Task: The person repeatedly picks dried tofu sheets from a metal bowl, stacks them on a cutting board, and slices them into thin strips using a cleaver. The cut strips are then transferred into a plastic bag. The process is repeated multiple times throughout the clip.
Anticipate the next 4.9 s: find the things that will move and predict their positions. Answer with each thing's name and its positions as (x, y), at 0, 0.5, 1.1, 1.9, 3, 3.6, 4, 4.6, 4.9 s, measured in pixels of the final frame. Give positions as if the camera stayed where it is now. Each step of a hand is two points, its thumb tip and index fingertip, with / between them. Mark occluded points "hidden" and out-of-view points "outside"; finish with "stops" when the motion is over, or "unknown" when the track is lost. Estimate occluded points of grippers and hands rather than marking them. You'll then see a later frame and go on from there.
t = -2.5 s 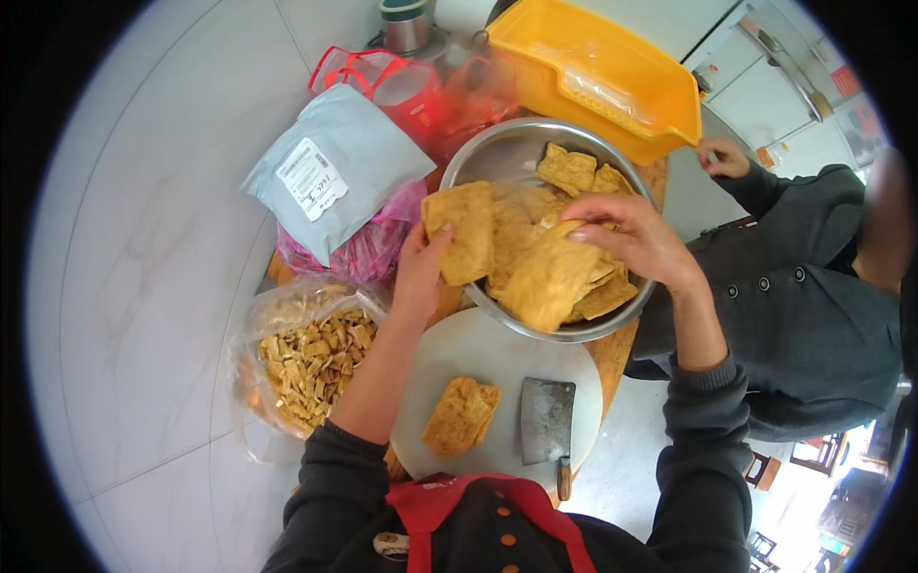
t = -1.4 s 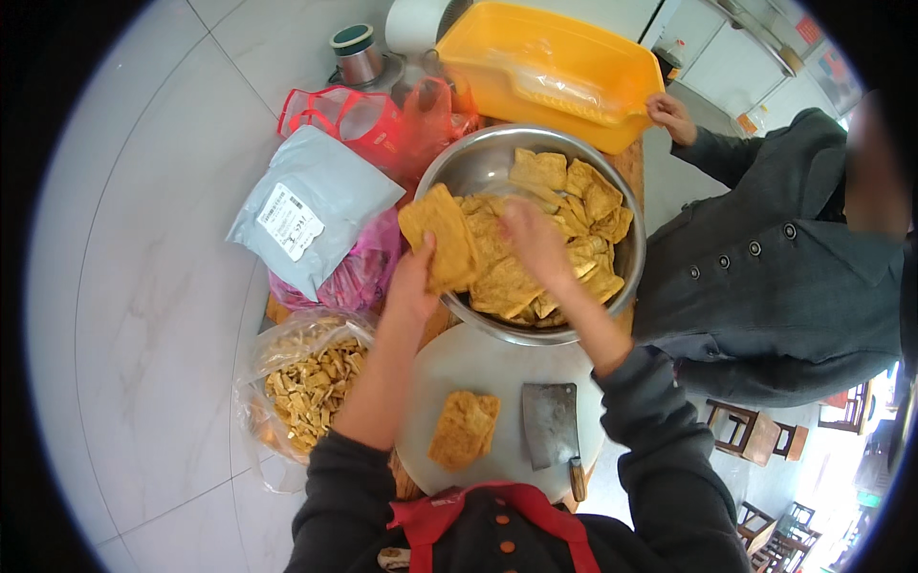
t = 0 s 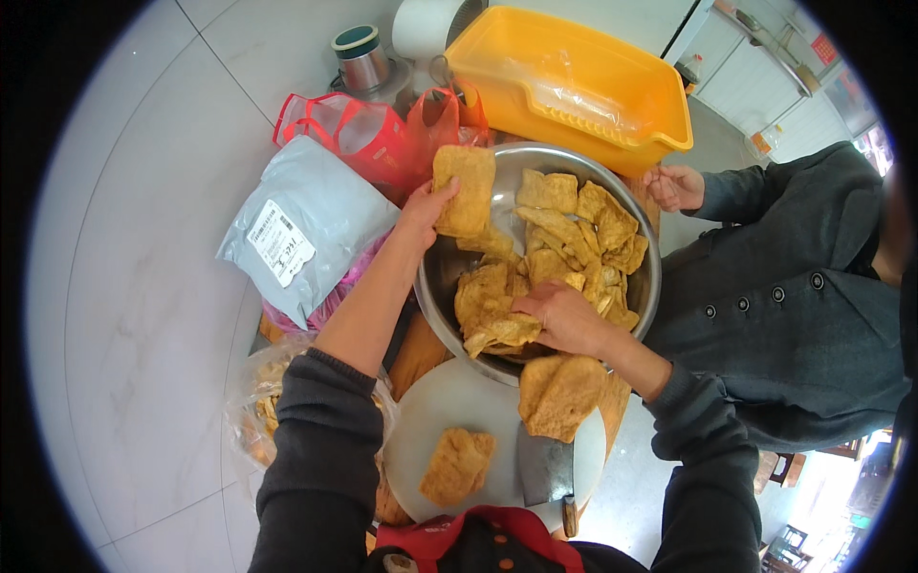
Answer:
flat rectangular tofu sheets: (463, 191) (446, 192) (436, 193) (466, 214) (534, 260) (546, 256) (546, 256) hidden hidden
bunch of wrinkled tofu sheets: hidden (559, 234) (556, 234) (578, 197) (612, 236) (615, 308) (606, 360) (476, 457) (479, 475)
oblong dried tofu sheet: (559, 397) (567, 426) stops
left hand: (458, 178)/(458, 178) (438, 178)/(442, 180) (428, 178)/(435, 180) (463, 201)/(453, 194) (525, 252)/(525, 245) (471, 211)/(463, 210) (504, 289)/(502, 281) (471, 459)/(475, 439) (463, 485)/(470, 462)
right hand: (538, 335)/(514, 309) (487, 261)/(486, 237) (482, 240)/(475, 217) (600, 196)/(600, 187) (619, 245)/(607, 237) (635, 320)/(627, 306) (623, 381)/(618, 361) (505, 472)/(507, 449) (514, 478)/(515, 468)

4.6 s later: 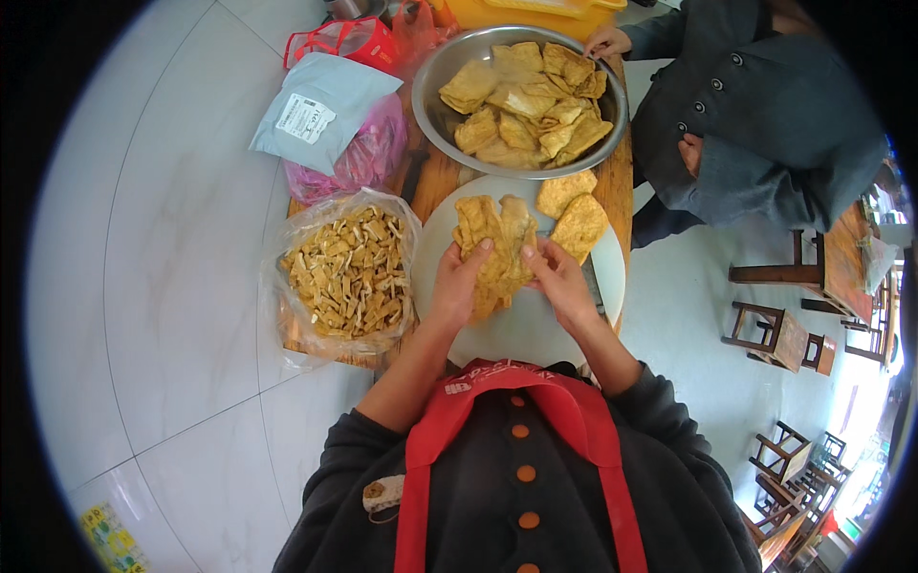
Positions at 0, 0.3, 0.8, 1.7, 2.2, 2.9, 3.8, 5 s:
stack of dried tofu sheets: (485, 304) (485, 304) (485, 304) (485, 304) (485, 304) (485, 304) (481, 283) (492, 279)
bunch of wrinkled tofu sheets: (495, 246) (501, 269) (507, 282) (514, 292) (513, 320) (428, 316) hidden hidden
oblong dried tofu sheet: (579, 228) (579, 228) (579, 228) (579, 228) (579, 228) (578, 224) (483, 279) (490, 279)
squarish dried tofu sheet: (565, 191) (565, 191) (565, 191) (565, 191) (565, 191) (565, 191) (565, 191) (562, 234)
left hand: (488, 240)/(491, 232) (486, 269)/(491, 257) (483, 276)/(488, 268) (498, 289)/(503, 277) (478, 281)/(501, 277) (423, 305)/(425, 293) (467, 249)/(476, 253) (485, 278)/(464, 268)
right hand: (523, 251)/(523, 244) (535, 264)/(535, 261) (553, 272)/(564, 274) (517, 292)/(533, 275) (517, 311)/(524, 290) (593, 224)/(609, 233) (501, 277)/(511, 280) (579, 228)/(580, 235)

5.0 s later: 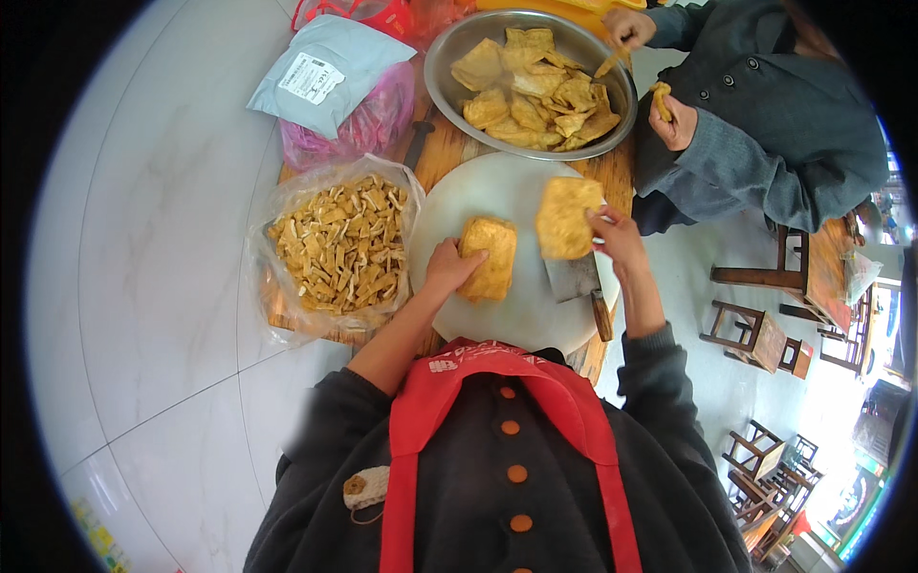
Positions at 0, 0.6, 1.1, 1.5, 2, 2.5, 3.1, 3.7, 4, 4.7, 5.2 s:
cleaver with wooden handle: (574, 275) (574, 275) (573, 264) (558, 281) (509, 288) (456, 292) (455, 251) (466, 246) (559, 288) (555, 351) (563, 291)
stack of dried tofu sheets: (488, 259) (481, 265) (493, 262) (501, 280) (485, 284) (463, 279) (455, 265) (470, 268) (481, 280) (496, 277) (513, 282)
squarish dried tofu sheet: (568, 216) (485, 256) (487, 252) (489, 266) (496, 269) hidden hidden hidden hidden hidden hidden
left hand: (482, 257)/(460, 246) (484, 252)/(473, 244) (484, 248)/(466, 243) (482, 263)/(453, 260) (491, 274)/(471, 261) (497, 277)/(479, 261) (495, 282)/(482, 261) (494, 281)/(479, 266) (491, 276)/(469, 254) (499, 281)/(506, 230) (495, 286)/(502, 275)
right hand: (584, 212)/(584, 219) (503, 257)/(515, 261) (589, 300)/(604, 283) (561, 301)/(562, 284) (525, 313)/(535, 306) (528, 310)/(536, 321) (513, 288)/(523, 301) (505, 285)/(518, 283) (578, 314)/(588, 313) (563, 368)/(566, 367) (571, 316)/(582, 312)

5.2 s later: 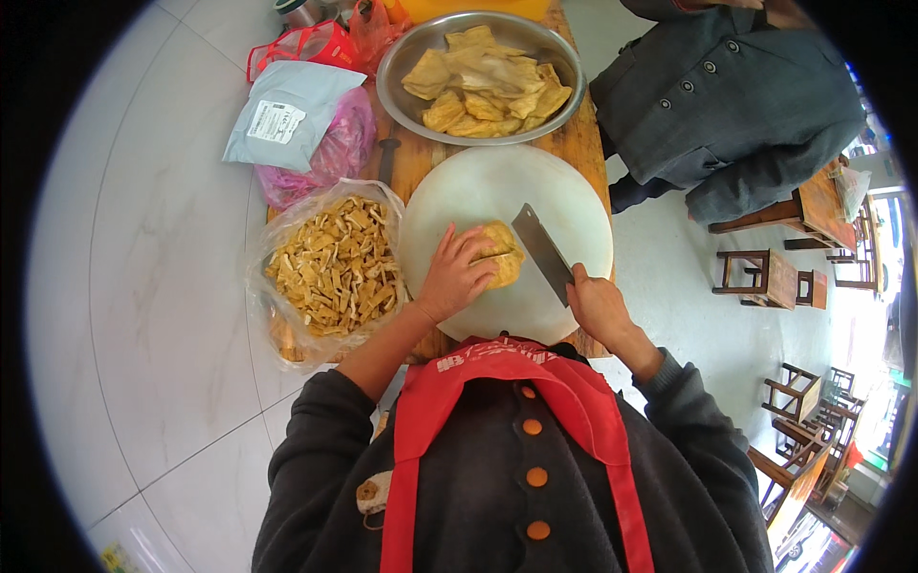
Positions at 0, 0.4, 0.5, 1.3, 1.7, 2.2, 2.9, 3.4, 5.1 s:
cleaver with wooden handle: (544, 255) (531, 244) (529, 244) (503, 222) (530, 256) (501, 226) (510, 251) (524, 240) (509, 249)
stack of dried tofu sheets: (491, 255) (490, 250) (490, 252) (482, 253) (482, 254) (477, 255) (476, 254) (478, 257) (473, 262)
left hand: (489, 275)/(493, 263) (495, 262)/(494, 254) (498, 263)/(496, 256) (498, 266)/(496, 258) (499, 263)/(497, 258) (497, 267)/(498, 260) (494, 271)/(490, 261) (489, 269)/(485, 262) (477, 274)/(472, 264)
right hand: (569, 288)/(579, 282) (561, 282)/(571, 279) (561, 284)/(570, 281) (526, 261)/(535, 251) (557, 286)/(568, 278) (522, 265)/(533, 260) (535, 284)/(541, 275) (541, 275)/(553, 268) (533, 282)/(545, 277)

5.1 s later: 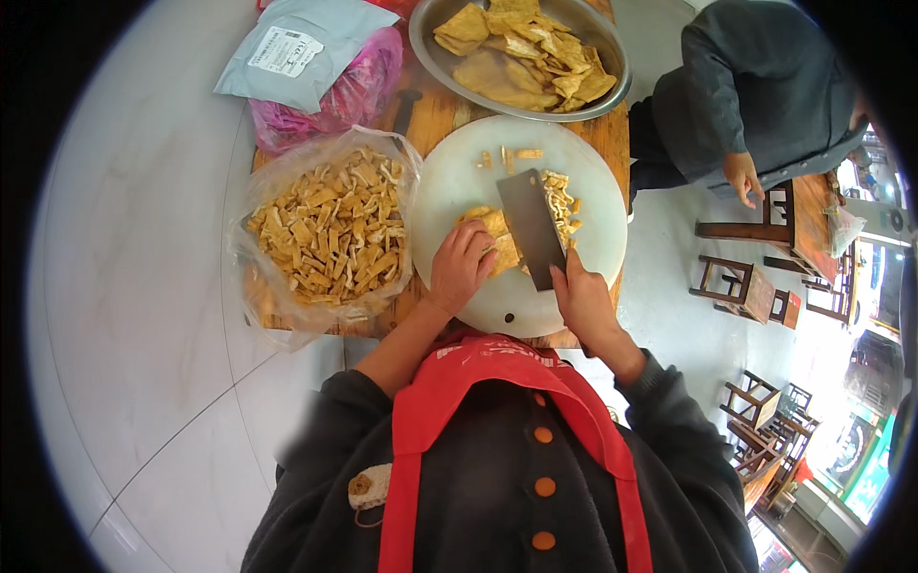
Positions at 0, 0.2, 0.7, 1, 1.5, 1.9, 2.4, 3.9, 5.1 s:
cleaver with wooden handle: (532, 231) (523, 244) (518, 217) (524, 249) (495, 208) (522, 248) (485, 215) (509, 220) (484, 216)
right hand: (553, 270)/(565, 266) (543, 277)/(554, 271) (526, 253)/(537, 254) (547, 284)/(559, 278) (511, 252)/(522, 252) (545, 284)/(557, 276) (500, 263)/(513, 260) (520, 255)/(533, 253) (495, 260)/(507, 257)

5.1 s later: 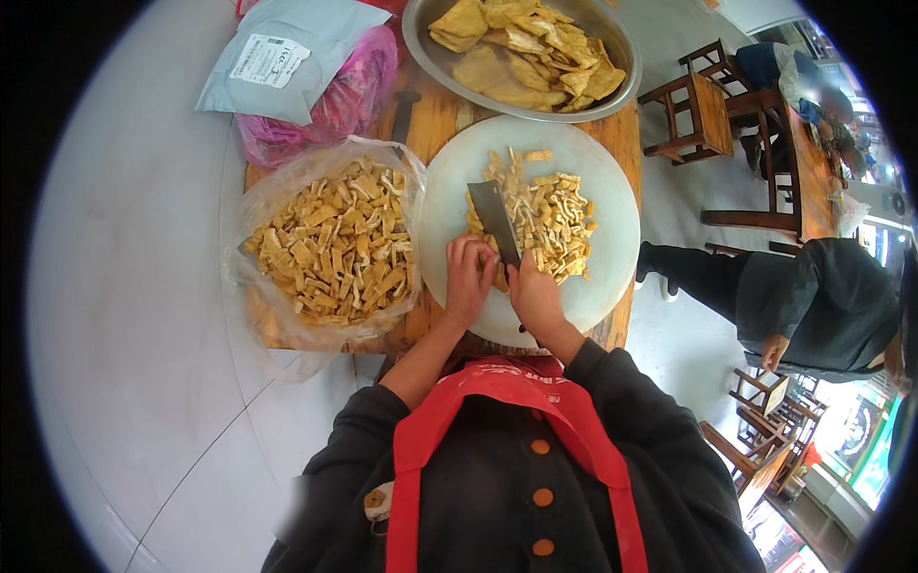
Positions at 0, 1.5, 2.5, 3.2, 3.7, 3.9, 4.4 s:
cleaver with wooden handle: (493, 223) (516, 258) (509, 249) (474, 223) (516, 226) (590, 228) (581, 247)
pile of tofu strips: (552, 222) (552, 222) (552, 222) (552, 222) (567, 225) (533, 234) (540, 237)
left hand: (494, 256)/(487, 252) (490, 256)/(481, 252) (485, 255)/(478, 252) (478, 257)/(473, 257) (475, 248)/(473, 233) (474, 257)/(466, 231) (539, 291)/(522, 214)
right hand: (506, 269)/(519, 265) (535, 292)/(549, 286) (528, 286)/(542, 282) (491, 269)/(505, 265) (527, 265)/(539, 261) (590, 273)/(603, 263) (585, 293)/(594, 289)

